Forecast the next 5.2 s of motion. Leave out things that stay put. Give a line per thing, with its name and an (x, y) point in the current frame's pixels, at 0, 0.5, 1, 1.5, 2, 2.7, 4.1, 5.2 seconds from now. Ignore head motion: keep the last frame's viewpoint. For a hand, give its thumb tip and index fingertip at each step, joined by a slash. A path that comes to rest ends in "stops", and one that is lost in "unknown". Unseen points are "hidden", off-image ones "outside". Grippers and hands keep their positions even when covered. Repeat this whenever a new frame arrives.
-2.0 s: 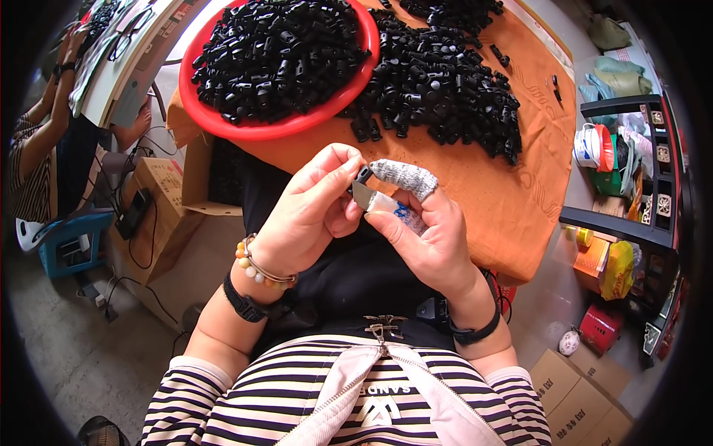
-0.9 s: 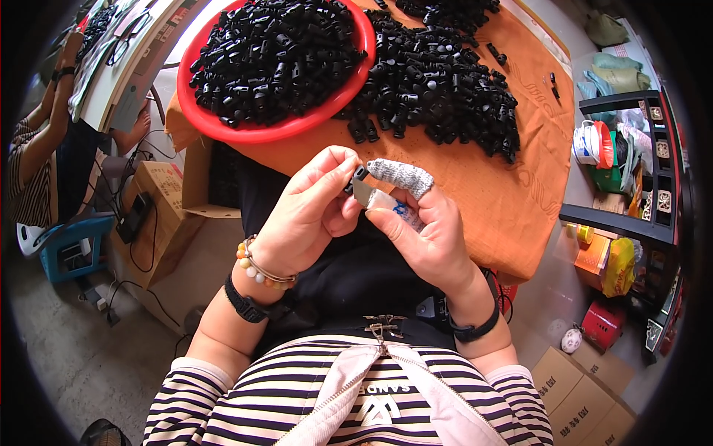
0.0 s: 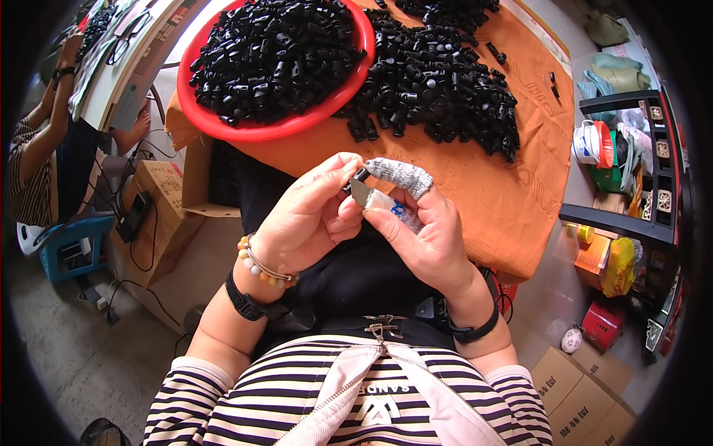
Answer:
small knife with a wrapped handle: (378, 201) (394, 178) (452, 159) (436, 145) (427, 152) (400, 186) (383, 201) (385, 192)
small black plastic part: (359, 178) (365, 200) hidden hidden hidden hidden hidden hidden
small black plastic part: hidden hidden hidden (419, 137) (416, 153) (368, 173) (364, 175) (356, 180)
left hand: (345, 167)/(364, 165) (366, 174)/(377, 183) (225, 77)/(249, 45) (367, 170)/(380, 161) (371, 173)/(379, 166) (361, 155)/(378, 160) (350, 156)/(361, 160) (350, 160)/(359, 156)
right hand: (375, 210)/(375, 173) (379, 189)/(385, 148) (430, 160)/(448, 130) (420, 150)/(443, 119) (421, 158)/(445, 124) (399, 197)/(417, 138) (378, 212)/(385, 172) (383, 202)/(381, 171)

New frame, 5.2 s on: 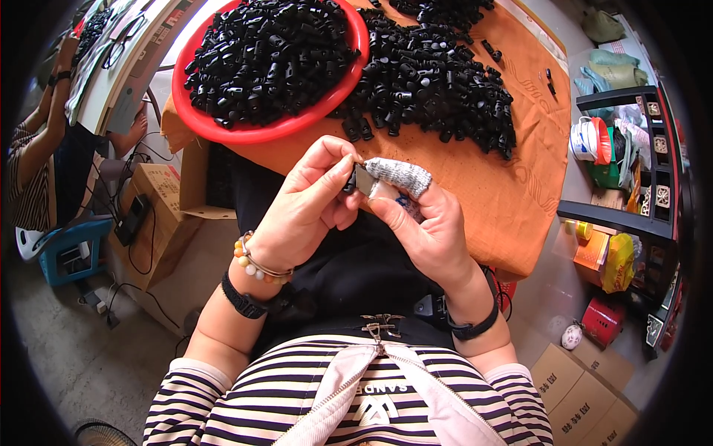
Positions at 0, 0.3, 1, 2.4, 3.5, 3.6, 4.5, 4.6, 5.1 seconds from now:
small knife with a wrapped handle: (380, 192) (374, 200) (383, 193) (411, 163) (391, 148) (402, 153) (402, 169) stops
small black plastic part: (365, 128) (365, 128) (365, 128) (365, 128) (371, 144) (370, 153) (367, 178) (369, 176) (358, 183)
left hand: (344, 161)/(353, 156) (341, 157)/(353, 161) (348, 164)/(361, 163) (244, 109)/(261, 78) (331, 156)/(343, 147) (334, 156)/(347, 150) (350, 159)/(380, 167) (355, 160)/(386, 170) (347, 159)/(365, 168)
right hand: (377, 202)/(376, 171) (372, 210)/(373, 170) (381, 206)/(380, 169) (393, 169)/(396, 144) (381, 152)/(402, 113) (384, 158)/(405, 120) (375, 183)/(389, 131) (374, 182)/(392, 127) (383, 178)/(394, 129)

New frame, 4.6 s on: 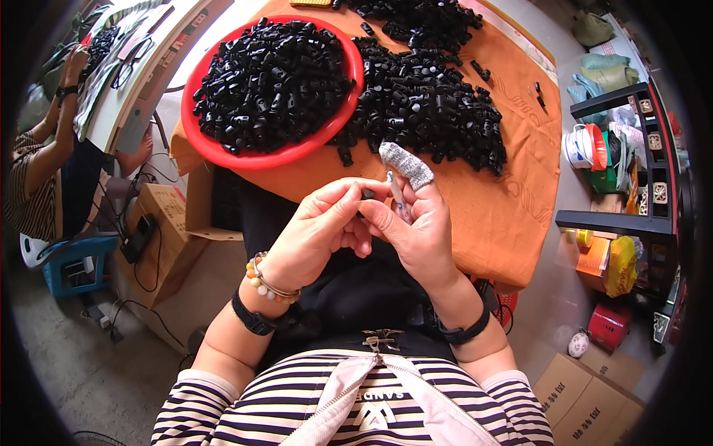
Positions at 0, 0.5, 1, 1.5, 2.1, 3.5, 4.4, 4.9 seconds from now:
small knife with a wrapped handle: (397, 191) (396, 193) (367, 218) (368, 220) (370, 215) (381, 197) (365, 220) (372, 216)
small black plastic part: (365, 198) (355, 205) (342, 196) (342, 199) (339, 204) (354, 211) (342, 197) (342, 207)
left hand: (352, 184)/(382, 192) (345, 184)/(362, 191) (331, 178)/(346, 184) (336, 180)/(344, 189) (337, 184)/(345, 187) (350, 189)/(360, 194) (334, 179)/(342, 184) (342, 187)/(349, 187)
right hand: (370, 203)/(386, 152) (378, 200)/(388, 154) (364, 228)/(367, 188) (363, 231)/(365, 195) (367, 225)/(365, 197) (367, 205)/(380, 160) (361, 229)/(364, 190) (367, 226)/(367, 192)

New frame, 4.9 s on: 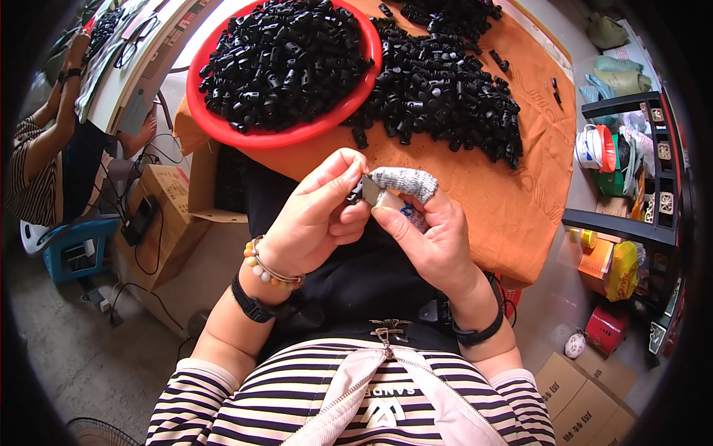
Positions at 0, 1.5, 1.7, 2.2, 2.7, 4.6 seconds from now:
small knife with a wrapped handle: (388, 202) (423, 173) (432, 164) (414, 139) (399, 182) (405, 177)
small black plastic part: (356, 191) (332, 155) hidden hidden hidden hidden
left hand: (357, 170)/(364, 170) (315, 137)/(337, 135) (248, 104)/(259, 57) (344, 159)/(358, 149) (372, 169)/(381, 165) (357, 166)/(381, 162)
right hand: (382, 213)/(383, 177) (401, 178)/(413, 141) (411, 169)/(427, 137) (406, 145)/(430, 106) (394, 191)/(412, 139) (396, 189)/(397, 151)

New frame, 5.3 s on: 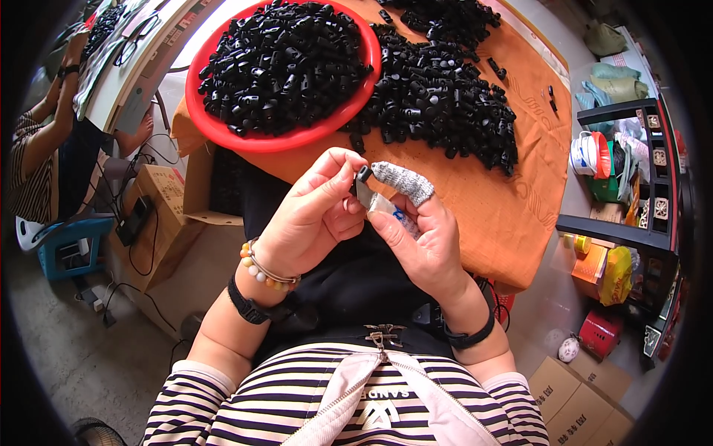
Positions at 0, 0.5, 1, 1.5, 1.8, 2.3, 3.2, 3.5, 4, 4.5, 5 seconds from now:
small knife with a wrapped handle: (380, 205) (381, 208) (383, 208) (382, 208) (388, 202) (382, 208) (385, 205) (381, 210) (382, 212) (381, 210) (403, 201)
right hand: (376, 216)/(381, 173) (379, 214)/(379, 179) (379, 217)/(382, 176) (380, 218)/(379, 179) (384, 214)/(383, 180) (378, 219)/(383, 177) (381, 218)/(383, 181) (378, 220)/(383, 177) (378, 223)/(385, 176) (377, 220)/(383, 176) (381, 220)/(399, 162)

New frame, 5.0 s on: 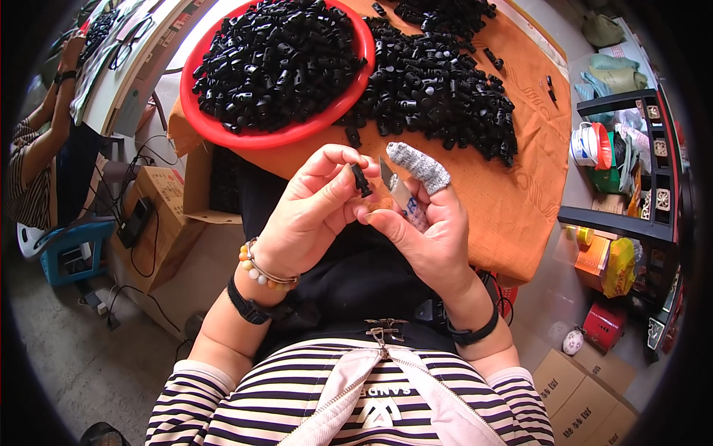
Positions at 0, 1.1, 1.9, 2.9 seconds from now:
small knife with a wrapped handle: (400, 193) (386, 196) (383, 199) (382, 201)
right hand: (379, 213)/(395, 154) (381, 206)/(391, 166) (377, 210)/(385, 176) (376, 211)/(381, 177)

